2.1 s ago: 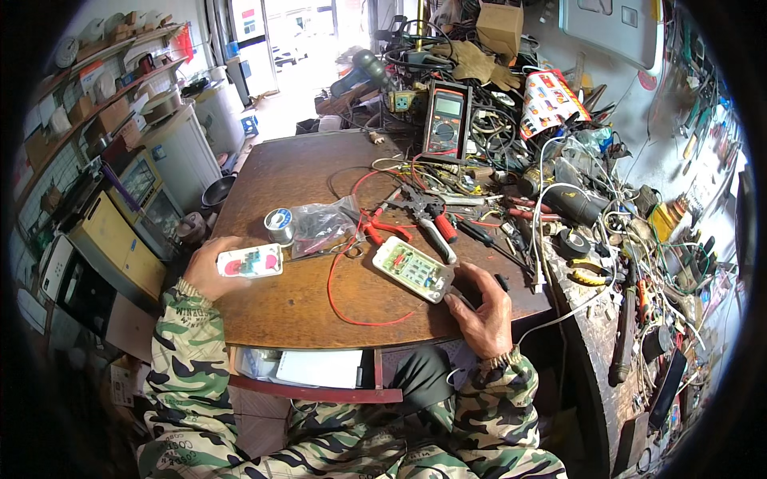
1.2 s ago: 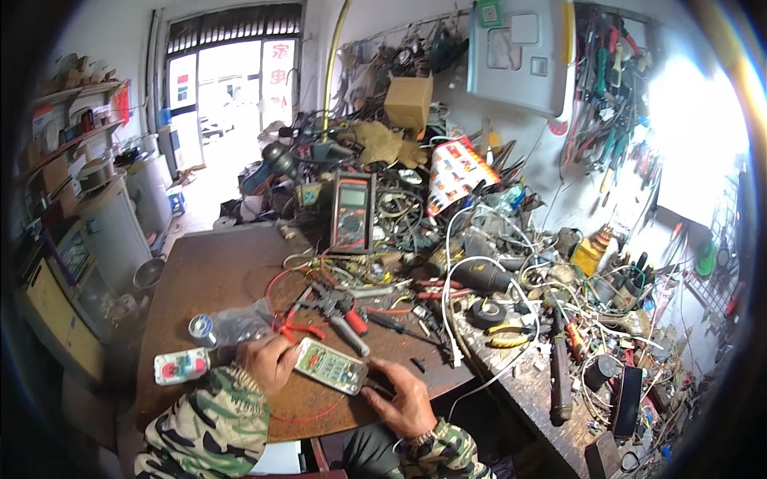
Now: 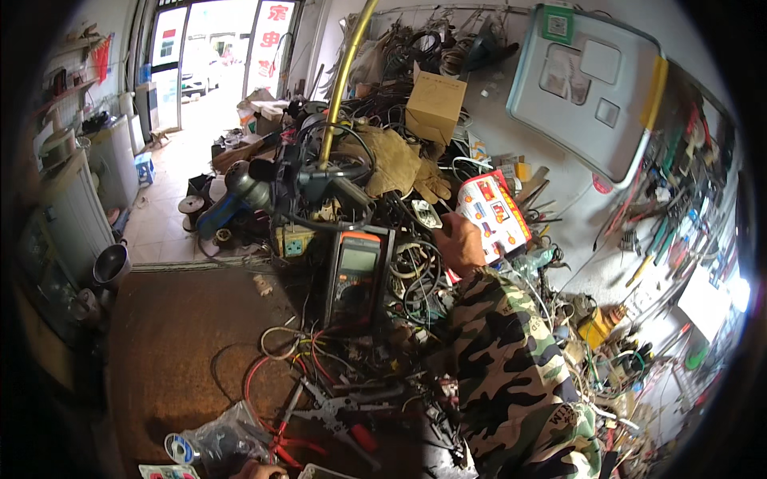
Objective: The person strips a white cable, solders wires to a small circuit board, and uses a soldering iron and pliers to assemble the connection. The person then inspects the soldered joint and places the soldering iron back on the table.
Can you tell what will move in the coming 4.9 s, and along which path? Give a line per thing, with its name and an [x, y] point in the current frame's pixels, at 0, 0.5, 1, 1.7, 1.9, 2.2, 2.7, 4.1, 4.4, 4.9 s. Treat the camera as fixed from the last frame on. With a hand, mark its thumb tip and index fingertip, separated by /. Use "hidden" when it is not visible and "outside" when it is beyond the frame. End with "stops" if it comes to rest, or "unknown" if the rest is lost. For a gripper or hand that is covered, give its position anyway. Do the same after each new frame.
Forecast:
flat white cable: [470, 160] [462, 157] [475, 140] [370, 311] outside hidden outside outside outside outside
left hand: [283, 478]/[280, 472] [281, 477]/[277, 472] outside outside/[283, 477] outside unknown
right hand: [435, 229]/[441, 220] [452, 185]/[463, 189] [479, 154]/[481, 150] [493, 361]/[496, 330] unknown

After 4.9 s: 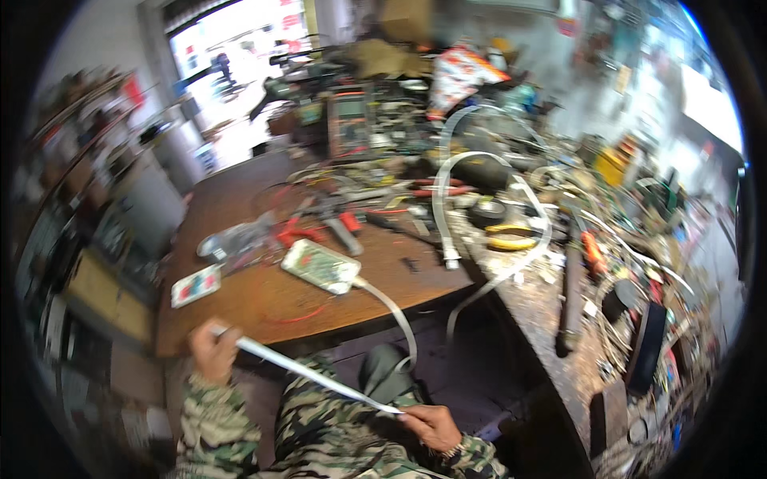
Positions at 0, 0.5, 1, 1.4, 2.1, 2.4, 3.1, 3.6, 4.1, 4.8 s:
flat white cable: [312, 374] [317, 372] [324, 365] [334, 355] [327, 364] [275, 372] [259, 344] [239, 345] stops
solder wire spool: [212, 249] [212, 249] [212, 249] [212, 249] [212, 249] [212, 249] [212, 249] [212, 249] [215, 251] [198, 241]
left hand: [231, 333]/[226, 342] [253, 312]/[248, 322] [238, 290]/[239, 304] [250, 283]/[251, 296] [247, 300]/[260, 296] [193, 313]/[213, 318] [198, 324]/[203, 316] [189, 239]/[186, 231] [230, 265]/[220, 245] [245, 233]/[241, 220]
right hand: [400, 418]/[396, 411] [404, 424]/[403, 418] [424, 418]/[421, 413] [446, 410]/[443, 400] [436, 400]/[438, 400] [413, 368]/[417, 370] [316, 292]/[314, 285] [307, 293]/[302, 284] stops

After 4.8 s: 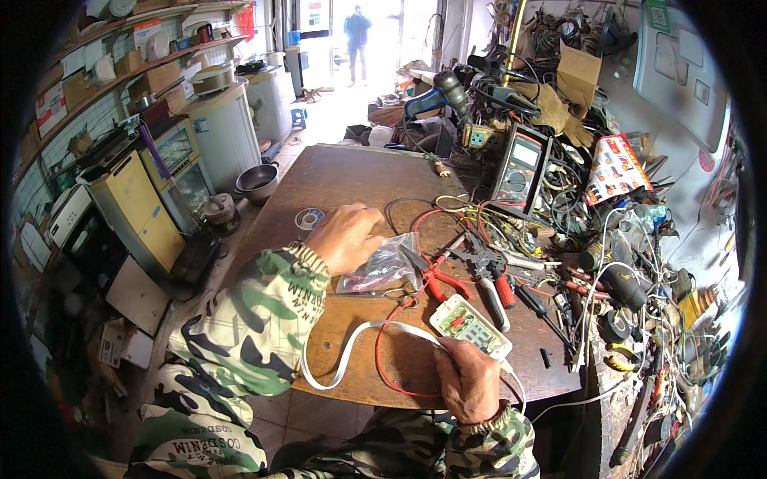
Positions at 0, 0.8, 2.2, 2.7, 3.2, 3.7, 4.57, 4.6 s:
flat white cable: [336, 381] [338, 379] [387, 342] [410, 337] [360, 371] [341, 379] [377, 395] [379, 398]
clear plastic bag of parts: [383, 266] [378, 249] [203, 464] [136, 467] hidden hidden hidden hidden
left hand: [378, 245]/[374, 225] [378, 257]/[356, 240] [194, 456]/[199, 455] [116, 455]/[121, 461] unknown
right hand: [441, 356]/[441, 343] [440, 358]/[440, 345] [457, 324]/[455, 316] [466, 316]/[465, 308] [442, 351]/[438, 339] [435, 357]/[433, 348] [444, 357]/[450, 347] [445, 357]/[450, 347]

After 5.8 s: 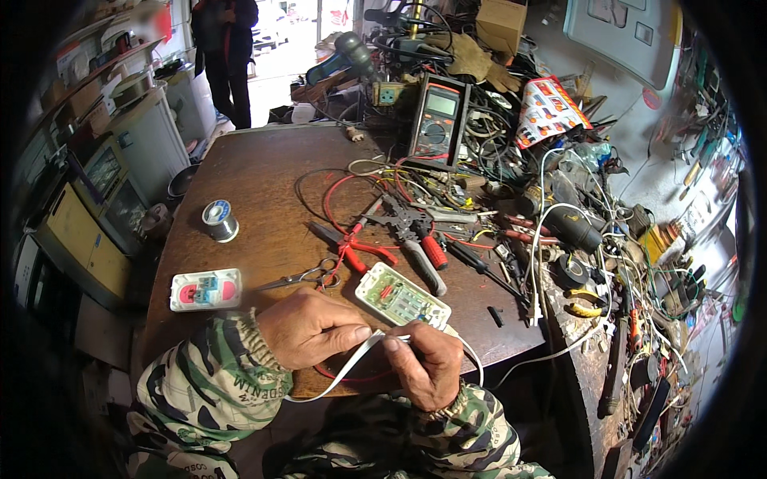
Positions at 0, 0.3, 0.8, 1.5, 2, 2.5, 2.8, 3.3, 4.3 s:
flat white cable: [321, 394] [314, 401] [312, 398] [312, 394] [310, 397] [310, 398] [307, 400] [337, 399] [322, 424]
left hand: [366, 338]/[364, 334] [371, 342]/[364, 334] [366, 330]/[358, 321] [361, 343]/[363, 329] [358, 338]/[361, 325] [354, 328]/[362, 315] [350, 327]/[362, 316] [359, 323]/[372, 311] [343, 307]/[357, 311]
right hand: [387, 339]/[390, 339] [386, 343]/[391, 340] [390, 337]/[397, 318] [380, 344]/[382, 334] [386, 340]/[389, 336] [392, 341]/[392, 334] [391, 339]/[392, 333] [425, 328]/[420, 326] [428, 323]/[425, 308]

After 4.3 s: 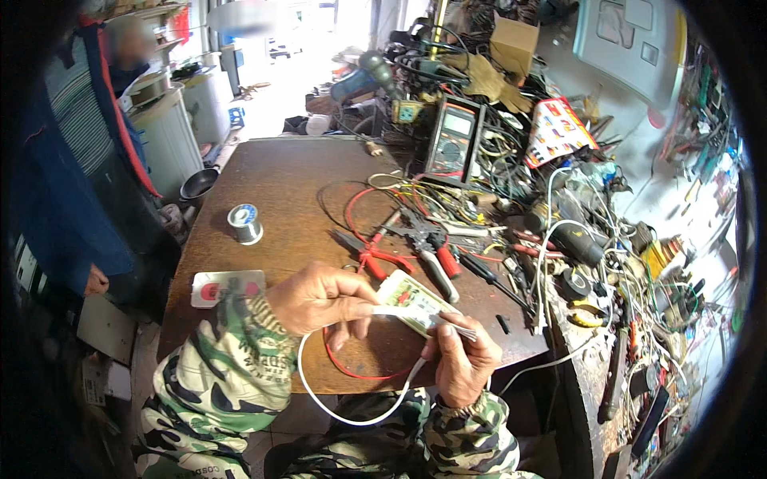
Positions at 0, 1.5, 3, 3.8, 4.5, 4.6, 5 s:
flat white cable: [342, 419] [323, 423] [376, 441] [418, 450] [410, 454] [406, 462] [332, 422]
left hand: [371, 309]/[382, 314] [279, 438]/[291, 447] [353, 427]/[339, 408] [362, 451]/[365, 461] [359, 471]/[370, 466] [356, 473]/[368, 467] [300, 443]/[301, 434]
right hand: [446, 328]/[444, 314] [463, 316]/[453, 315] [426, 449]/[429, 449] [475, 435]/[476, 426] [601, 337]/[608, 331] [602, 335]/[610, 331] [618, 330]/[626, 317]

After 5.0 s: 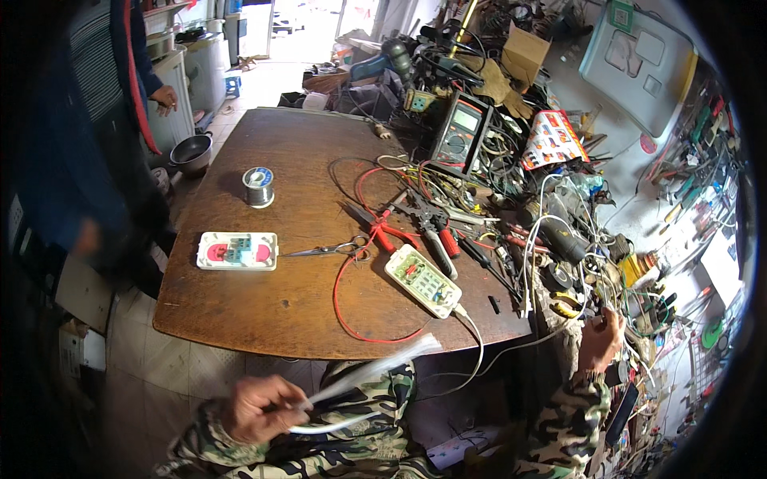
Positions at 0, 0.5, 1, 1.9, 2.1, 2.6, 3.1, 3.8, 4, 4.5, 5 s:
white case with circuit board: [423, 281] [423, 281] [423, 281] [412, 277] [406, 276] [409, 272] [407, 270] stops
flat white cable: [333, 390] [347, 206] [352, 237] [352, 247] stops
small white cable grommet: [603, 314] [457, 216] [395, 244] [384, 255] [382, 254] [384, 256] [384, 256] [381, 258] [382, 257] hidden hidden
left hand: [303, 415]/[302, 404] [356, 212]/[356, 214] [389, 240]/[381, 238] [385, 246]/[383, 253] [384, 244]/[383, 251] [385, 248]/[381, 249] [388, 255]/[380, 264] [385, 255]/[380, 261] [387, 255]/[381, 264] [385, 248]/[378, 263] [389, 254]/[384, 258]
right hand: [591, 320]/[598, 308] [450, 232]/[442, 216] [394, 256]/[386, 231] [407, 302]/[420, 259] [403, 301]/[415, 264] [408, 296]/[414, 255] [404, 295]/[407, 246] [404, 297]/[405, 249] stops

